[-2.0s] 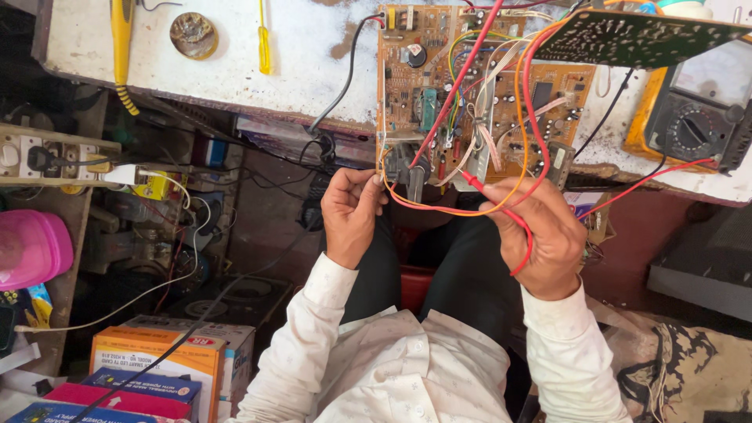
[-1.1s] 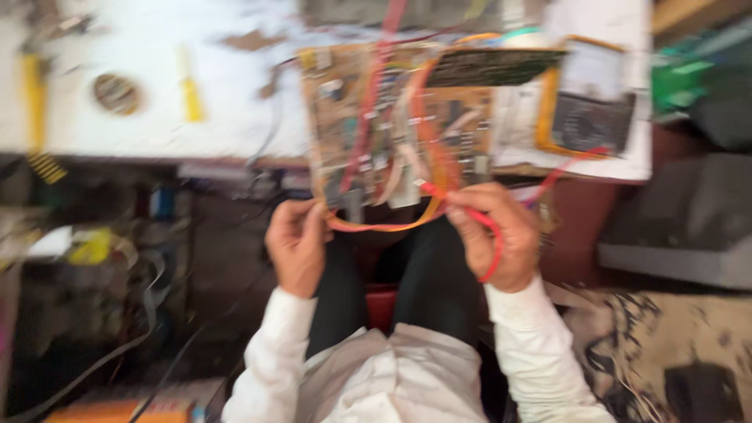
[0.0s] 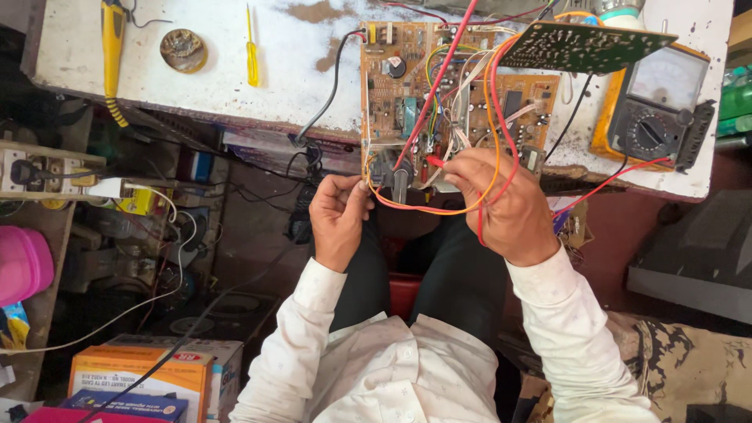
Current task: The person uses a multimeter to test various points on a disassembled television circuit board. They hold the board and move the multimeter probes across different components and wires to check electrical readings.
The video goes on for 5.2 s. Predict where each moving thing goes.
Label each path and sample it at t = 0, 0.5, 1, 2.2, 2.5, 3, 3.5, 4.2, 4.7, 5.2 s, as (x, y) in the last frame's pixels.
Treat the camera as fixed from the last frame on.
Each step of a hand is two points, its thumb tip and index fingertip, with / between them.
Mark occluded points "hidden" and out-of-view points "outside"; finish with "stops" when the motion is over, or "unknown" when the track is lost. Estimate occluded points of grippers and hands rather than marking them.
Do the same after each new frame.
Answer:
red multimeter probe: (444, 166) (435, 164) (439, 162) (704, 112) (709, 115) (724, 114) (544, 192) (462, 194) (456, 164) (440, 166)
brown television circuit board: (452, 114) (451, 113) (435, 116) (433, 114) (438, 115) (439, 117) (439, 116) (450, 104) (446, 100) (452, 109)
right hand: (451, 178)/(450, 164) (446, 177)/(442, 165) (458, 188)/(446, 166) (649, 125)/(661, 136) (650, 131)/(666, 130) (674, 131)/(689, 113) (550, 209)/(565, 191) (475, 214)/(476, 191) (471, 181)/(466, 167) (439, 173)/(440, 164)

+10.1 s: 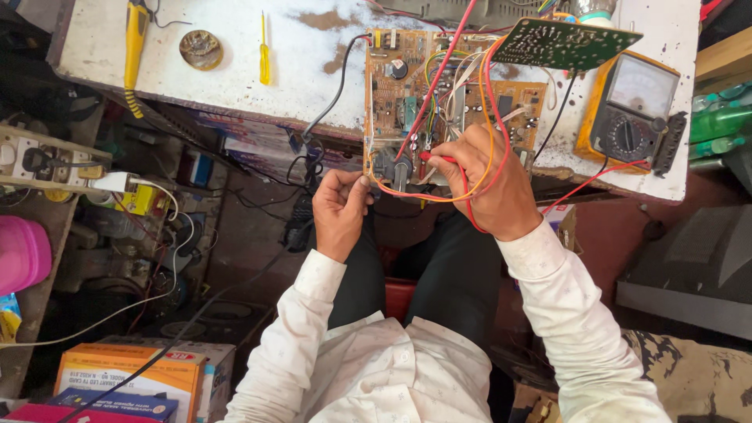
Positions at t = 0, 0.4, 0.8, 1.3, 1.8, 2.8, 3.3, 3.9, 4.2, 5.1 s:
red multimeter probe: (436, 157) (436, 157) (437, 158) (437, 155) (432, 162) (438, 162) (460, 167) (512, 188) (520, 187) (456, 220)
right hand: (433, 162)/(441, 156) (435, 162)/(442, 156) (435, 163)/(442, 157) (442, 163)/(446, 154) (431, 164)/(438, 160) (438, 168)/(443, 163) (466, 168)/(472, 161) (525, 202)/(527, 192) (534, 205)/(531, 196) (452, 221)/(458, 215)

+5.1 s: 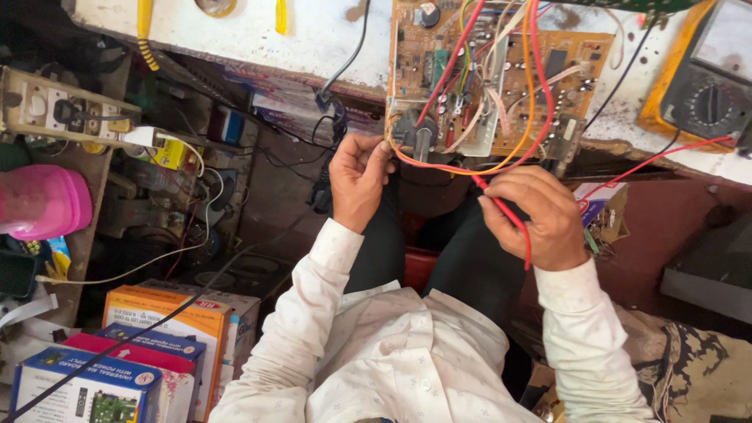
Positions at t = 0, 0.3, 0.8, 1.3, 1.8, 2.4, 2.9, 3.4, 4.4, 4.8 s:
red multimeter probe: (491, 195) (508, 191) (519, 189) (533, 175) (533, 153) (524, 145) (525, 122) (514, 118) stops
brown television circuit board: (490, 85) (486, 80) (481, 84) (478, 83) (469, 91) (465, 91) (462, 91) (456, 90) (438, 90) (437, 91)
left hand: (385, 145)/(383, 146) (382, 145)/(381, 147) (381, 145)/(379, 149) (378, 149)/(376, 153) (370, 156)/(366, 161) (367, 155)/(363, 160) (368, 156)/(364, 161) (365, 155)/(361, 159) (358, 157)/(351, 162) (357, 157)/(351, 162)
right hand: (487, 195)/(494, 189) (505, 192)/(515, 181) (507, 178)/(522, 178) (523, 166)/(537, 167) (523, 148)/(537, 142) (516, 142)/(531, 140) (514, 122)/(527, 112) (504, 119)/(510, 105) (502, 125)/(511, 112) (503, 125)/(513, 111)

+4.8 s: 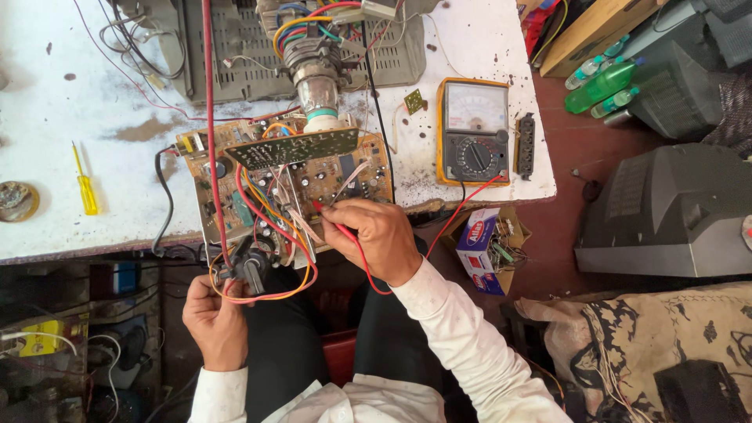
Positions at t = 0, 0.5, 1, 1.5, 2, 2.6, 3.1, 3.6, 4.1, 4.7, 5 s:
red multimeter probe: (331, 219) (358, 222) (501, 152) (485, 171) (333, 218) (334, 218) (333, 221) (357, 221) (353, 216) (337, 214) (338, 213)
brown television circuit board: (290, 195) (288, 193) (293, 196) (305, 183) (305, 185) (305, 184) (290, 192) (329, 178) (327, 173) (313, 177) (310, 177)
left hand: (234, 278)/(229, 285) (234, 277)/(229, 283) (234, 274)/(231, 282) (241, 269)/(241, 276) (241, 269)/(240, 275) (240, 269)/(240, 275) (236, 275)/(233, 282) (255, 258)/(256, 259) (250, 258)/(251, 260) (245, 261)/(246, 267) (245, 263)/(243, 269)
right hand: (326, 226)/(328, 214) (357, 216)/(360, 210) (474, 152)/(483, 142) (465, 175)/(470, 160) (327, 223)/(331, 216) (329, 222)/(331, 213) (329, 227)/(332, 221) (342, 220)/(346, 210) (344, 218)/(346, 206) (328, 217)/(332, 207) (329, 212)/(334, 206)

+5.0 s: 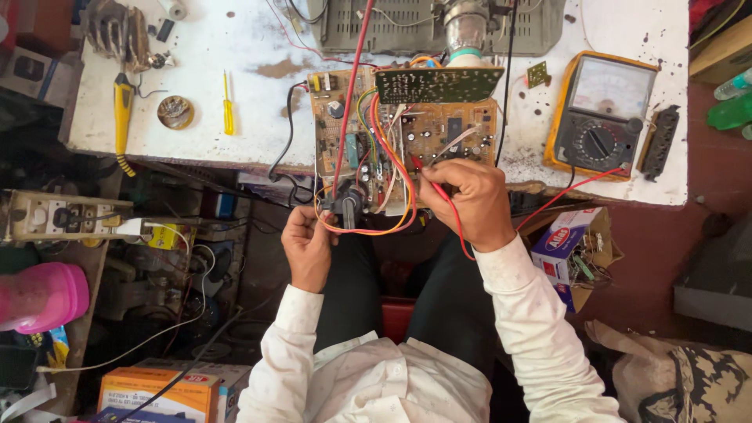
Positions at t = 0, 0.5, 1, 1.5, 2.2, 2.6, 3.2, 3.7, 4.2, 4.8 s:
red multimeter probe: (431, 180) (434, 170) (433, 168) (432, 168) (432, 180) (432, 185) (437, 179) (441, 164) (438, 162) (435, 164)
brown television circuit board: (403, 143) (404, 144) (403, 145) (404, 144) (402, 144) (388, 153) (403, 146) (406, 147) (402, 146) (388, 148)
right hand: (422, 177)/(429, 172) (427, 169)/(430, 161) (427, 169)/(430, 161) (427, 170)/(430, 162) (425, 181)/(432, 176) (422, 183)/(429, 179) (429, 179)/(435, 174) (436, 166)/(438, 154) (434, 165)/(436, 153) (430, 168)/(432, 157)

